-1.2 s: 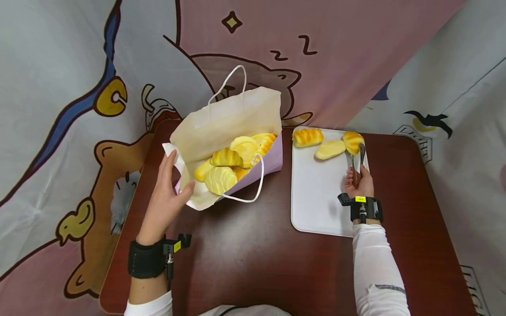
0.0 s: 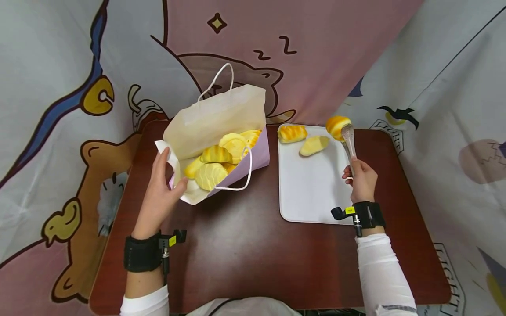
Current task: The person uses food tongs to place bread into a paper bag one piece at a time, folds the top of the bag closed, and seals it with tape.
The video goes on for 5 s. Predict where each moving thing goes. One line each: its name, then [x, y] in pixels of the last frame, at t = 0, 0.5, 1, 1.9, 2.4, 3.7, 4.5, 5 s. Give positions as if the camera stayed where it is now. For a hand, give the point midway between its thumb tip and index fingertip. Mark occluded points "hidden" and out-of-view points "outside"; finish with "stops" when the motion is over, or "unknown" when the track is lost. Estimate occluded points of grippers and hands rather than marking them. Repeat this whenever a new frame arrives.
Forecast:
metal food tongs: [350, 148] [349, 133] [326, 122] [256, 127] [244, 126] [308, 127] [319, 157] [312, 158]
striped croissant bread: [338, 127] [331, 110] [299, 100] [230, 117] [229, 144] stops
right hand: [352, 160] [356, 149] [339, 138] [267, 134] [253, 132] [317, 137] [326, 166] [321, 168]

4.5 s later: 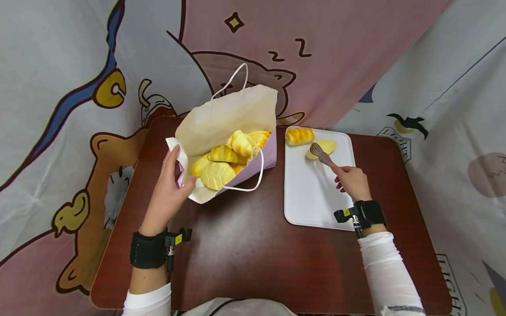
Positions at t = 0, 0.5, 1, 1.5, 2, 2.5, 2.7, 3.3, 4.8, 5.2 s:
metal food tongs: [328, 162] [320, 162] [325, 163] [329, 161] [337, 161] [346, 156] [345, 151] [332, 142] [255, 130] [260, 128]
flat oval bread: [323, 148] [323, 148] [319, 146] [321, 145] [332, 144] [337, 131] [332, 124] [303, 112] [237, 115] [255, 116]
right hand: [335, 170] [329, 172] [330, 172] [334, 171] [343, 172] [353, 166] [354, 162] [348, 149] [271, 139] [275, 137]

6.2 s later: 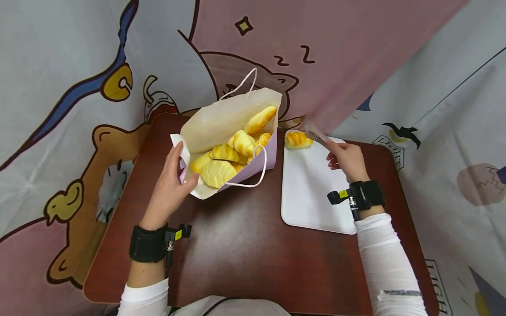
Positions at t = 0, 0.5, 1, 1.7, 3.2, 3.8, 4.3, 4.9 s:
metal food tongs: [319, 137] [306, 159] [299, 154] [299, 153] [324, 129] [293, 126] [266, 126] [242, 131]
ridged rectangular bread: [298, 140] [298, 140] [298, 140] [298, 140] [313, 98] [267, 103] [239, 117] [200, 145]
right hand: [328, 145] [312, 166] [303, 161] [303, 160] [336, 141] [313, 136] [288, 129] [262, 133]

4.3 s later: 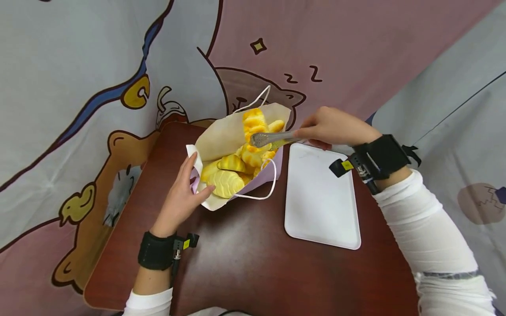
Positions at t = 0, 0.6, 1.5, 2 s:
metal food tongs: [278, 137] [255, 141] [303, 129] [340, 166]
purple paper bag: [238, 155] [239, 156] [242, 149] [245, 145]
ridged rectangular bread: [255, 127] [216, 152] [212, 157] [212, 157]
left hand: [202, 171] [202, 172] [202, 159] [203, 146]
right hand: [299, 141] [274, 143] [315, 133] [350, 181]

